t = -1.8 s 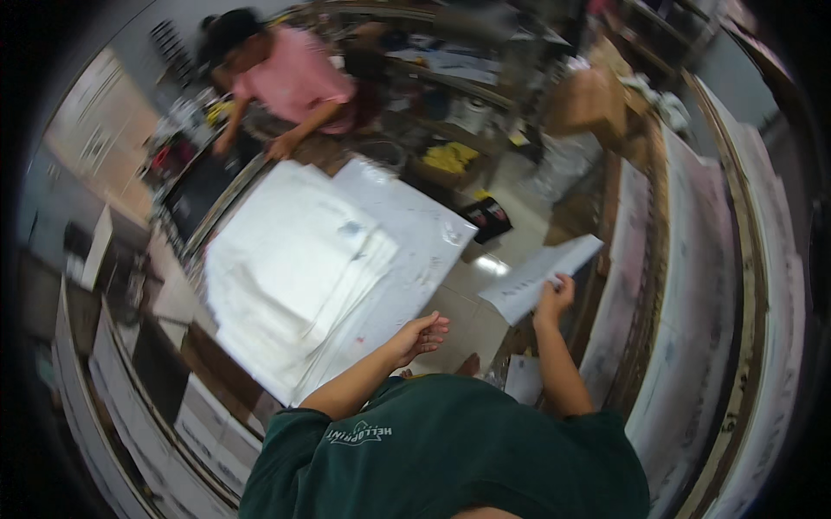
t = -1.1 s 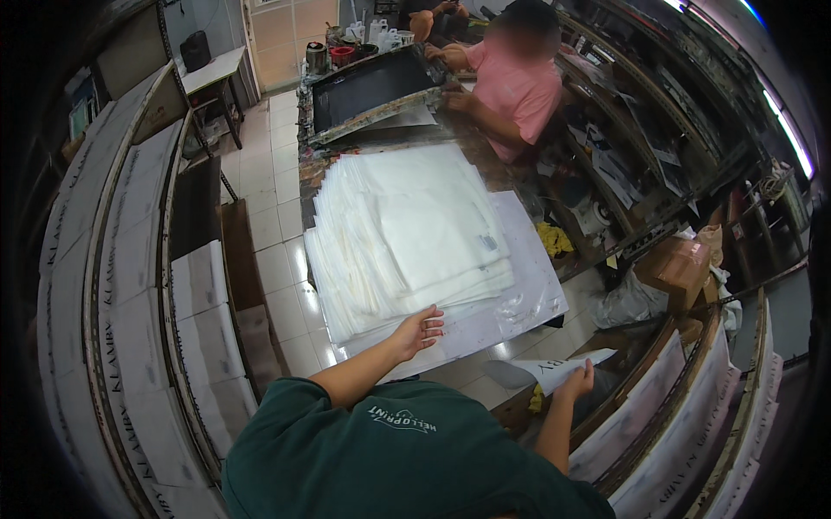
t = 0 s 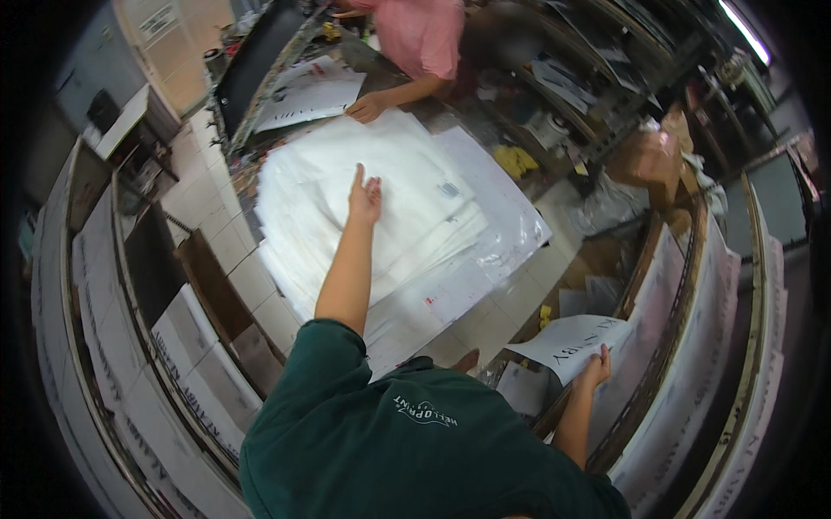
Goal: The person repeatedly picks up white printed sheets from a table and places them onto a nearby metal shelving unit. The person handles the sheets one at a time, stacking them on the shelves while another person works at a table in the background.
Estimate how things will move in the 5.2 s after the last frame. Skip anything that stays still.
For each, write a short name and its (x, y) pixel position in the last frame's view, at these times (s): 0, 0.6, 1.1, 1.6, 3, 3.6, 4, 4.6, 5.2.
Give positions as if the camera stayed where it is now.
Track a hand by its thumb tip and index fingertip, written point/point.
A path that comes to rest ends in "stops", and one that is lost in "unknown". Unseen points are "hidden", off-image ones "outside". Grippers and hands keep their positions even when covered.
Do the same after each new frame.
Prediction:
white sheet printed KLAMBY: (571, 344) (557, 390) (571, 439) (586, 443) hidden hidden hidden hidden hidden
white sheet printed KLAMBY: (309, 96) (542, 222) (523, 317) (520, 371) (609, 380) (551, 402) (526, 420) (516, 459) (523, 471)
left hand: (359, 167)/(364, 175) (461, 215)/(471, 224) (518, 348)/(523, 358) (499, 369)/(496, 377) (508, 353)/(511, 362) (421, 358)/(431, 362) (410, 357)/(417, 359) (473, 301)/(476, 289) (465, 308)/(466, 297)
right hand: (592, 357)/(600, 345) (590, 419)/(593, 414) (619, 458)/(617, 463) (622, 452)/(626, 460) (519, 365)/(528, 354) (545, 383)/(553, 373) (529, 419)/(538, 409) (497, 447)/(508, 439) (489, 455)/(497, 446)

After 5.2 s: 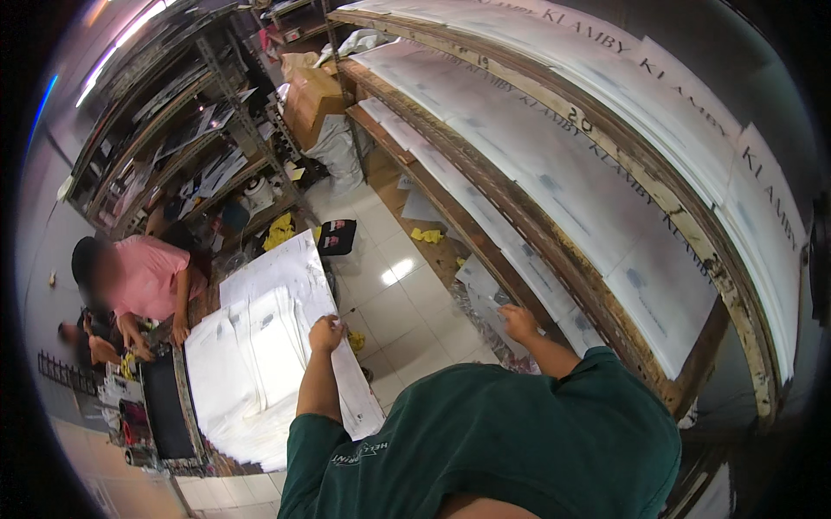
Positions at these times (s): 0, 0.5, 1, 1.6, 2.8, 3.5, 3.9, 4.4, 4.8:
white sheet printed KLAMBY: (488, 298) (471, 302) (441, 309) (445, 325) (463, 316) (608, 359) (644, 338) (620, 321) (616, 321)
white sheet printed KLAMBY: hidden hidden hidden (164, 427) (233, 325) (370, 295) (429, 318) (441, 323) (435, 312)
left hand: (344, 326)/(337, 322) (386, 382)/(369, 369) (400, 392)/(387, 382) (354, 372)/(344, 364) (231, 352)/(238, 346) (389, 310)/(404, 299) (419, 325)/(429, 321) stops
right hand: (510, 319)/(502, 311) (491, 303)/(480, 297) (468, 298)/(456, 295) (480, 295)/(468, 293) (518, 313)/(510, 304) (656, 318)/(658, 318) (674, 298)/(679, 299) (619, 320)/(634, 313) (620, 308)/(634, 300)

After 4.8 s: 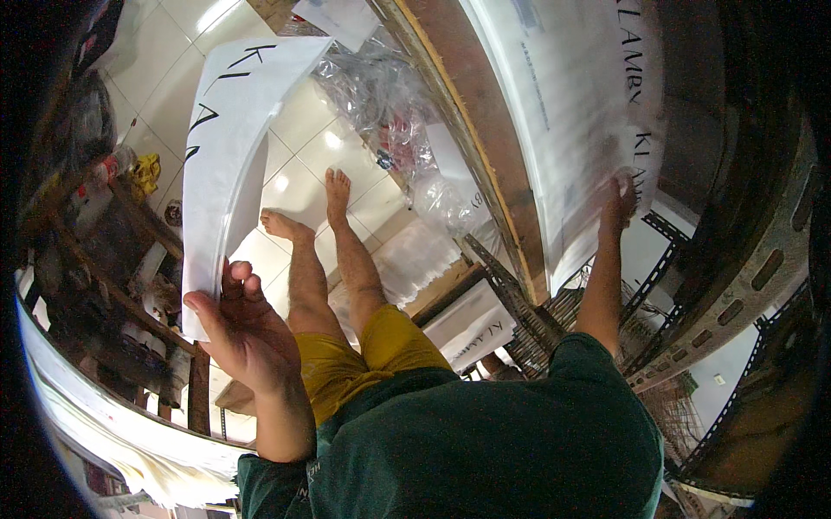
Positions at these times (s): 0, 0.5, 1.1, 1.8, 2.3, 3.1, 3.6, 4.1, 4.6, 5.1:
white sheet printed KLAMBY: (600, 188) (596, 171) (621, 217) hidden hidden hidden hidden hidden hidden hidden
white sheet printed KLAMBY: (234, 149) (215, 177) (237, 153) (244, 373) (208, 350) (244, 302) (327, 285) (433, 171) (542, 99) (564, 82)
left hand: (182, 311)/(208, 262) (178, 315)/(192, 273) (218, 267)/(236, 242) (202, 421)/(204, 381) unknown
right hand: (614, 173)/(631, 170) (619, 90)/(634, 79) (420, 200)/(418, 172) (310, 180)/(292, 131) (354, 79)/(310, 11) (369, 67)/(327, 10) (522, 177)/(522, 113) (589, 166)/(586, 139) (648, 70)/(652, 75) (646, 56)/(656, 55)

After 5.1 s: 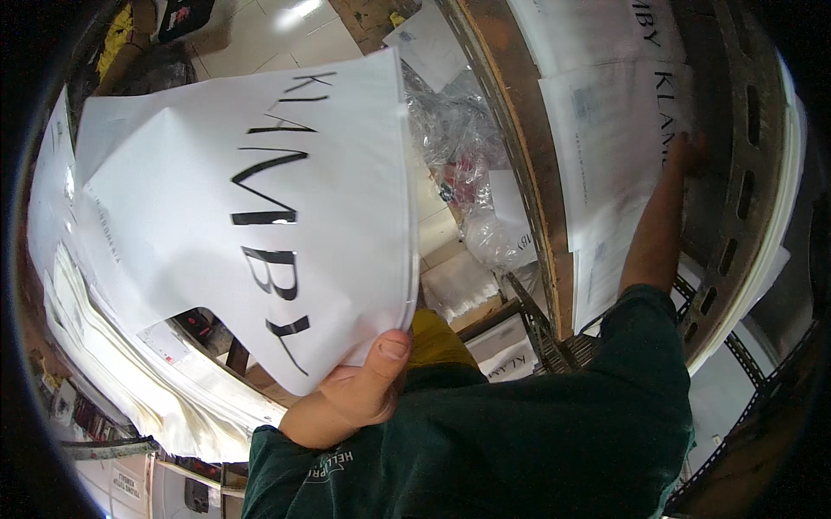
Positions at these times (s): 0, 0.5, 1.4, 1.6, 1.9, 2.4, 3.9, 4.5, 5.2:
white sheet printed KLAMBY: (613, 149) (593, 126) hidden hidden hidden hidden hidden hidden hidden
white sheet printed KLAMBY: (260, 208) (404, 220) (364, 442) (385, 446) (388, 464) (386, 426) outside (600, 454) (581, 502)
white sheet printed KLAMBY: hidden hidden hidden hidden hidden (140, 512) (67, 310) outside outside
left hand: (396, 336)/(387, 313) (425, 375)/(405, 332) (349, 429)/(347, 387) (296, 470)/(292, 433) (257, 502)/(252, 476) (207, 495)/(197, 470) (78, 318)/(81, 305) outside outside
right hand: (683, 130)/(691, 128) (610, 126)/(627, 121) (436, 336)/(438, 319) (454, 341)/(462, 322) (461, 362)/(465, 344) (464, 346)/(466, 337) outside (582, 500)/(588, 495) outside

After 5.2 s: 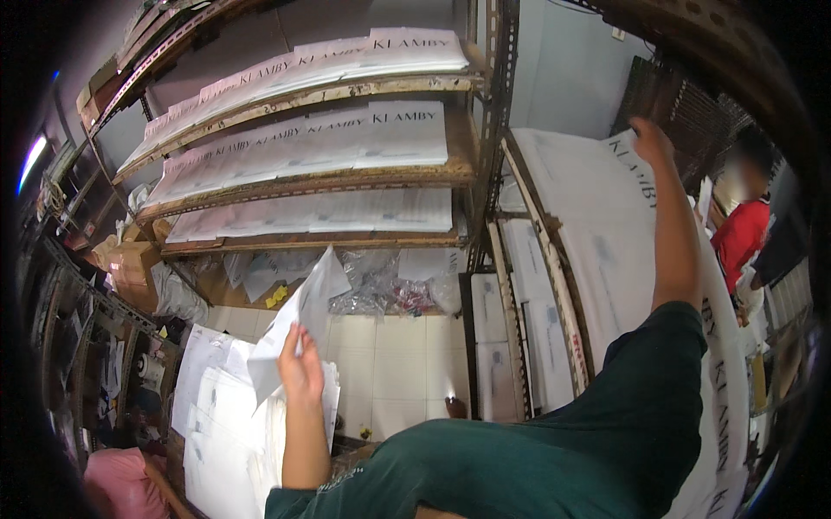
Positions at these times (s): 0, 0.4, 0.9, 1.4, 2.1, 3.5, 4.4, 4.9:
white sheet printed KLAMBY: (587, 179) (559, 197) (559, 197) (559, 197) (559, 197) hidden hidden hidden
white sheet printed KLAMBY: (296, 324) (352, 253) (590, 252) (659, 280) (649, 251) hidden hidden hidden
white sheet printed KLAMBY: hidden hidden hidden hidden hidden outside (220, 495) (210, 479)
left hand: (295, 328)/(296, 323) (356, 295)/(355, 278) (419, 483)/(453, 445) (373, 425)/(391, 398) (303, 439)/(312, 419) outside outside/(251, 515) (222, 512)/(239, 515)
right hand: (637, 140)/(634, 123) (345, 254)/(348, 242) (703, 209)/(688, 191) (729, 264)/(722, 253) (726, 234)/(726, 227) (429, 367)/(423, 363) (397, 381)/(390, 376) (397, 398)/(391, 391)

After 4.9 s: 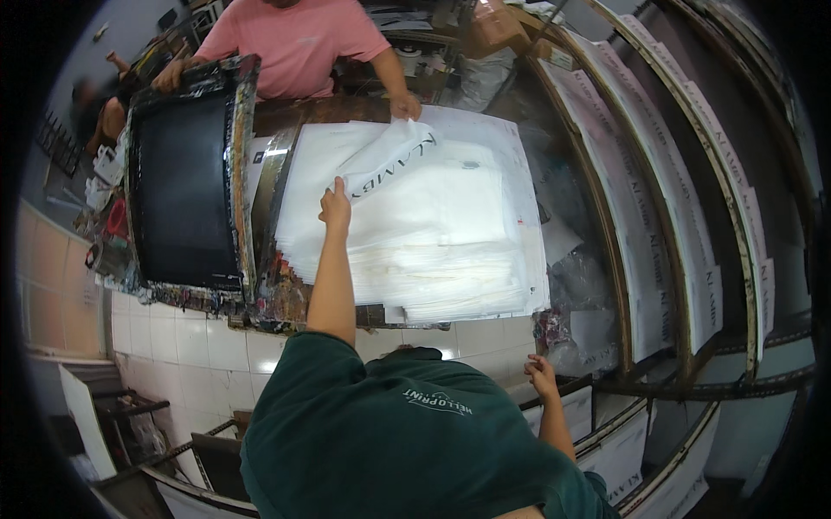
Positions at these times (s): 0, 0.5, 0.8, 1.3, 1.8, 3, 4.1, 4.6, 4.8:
white sheet printed KLAMBY: (383, 162) (496, 186) (612, 328) (552, 436) (504, 413) (498, 395) (530, 407) (489, 406) (511, 396)
left hand: (337, 178)/(330, 194) (472, 165)/(499, 175) (565, 308)/(578, 307) (411, 412)/(423, 397) (374, 301)/(366, 290) (414, 260)/(406, 244) (385, 357)/(386, 349) (443, 300)/(447, 289) (410, 244)/(414, 241)
right hand: (527, 365)/(529, 357) (506, 320)/(498, 311) (592, 363)/(583, 344) (533, 467)/(543, 463) (484, 434)/(492, 434) (485, 428)/(492, 427) (506, 410)/(521, 404) (525, 421)/(538, 410) (545, 406)/(556, 394)

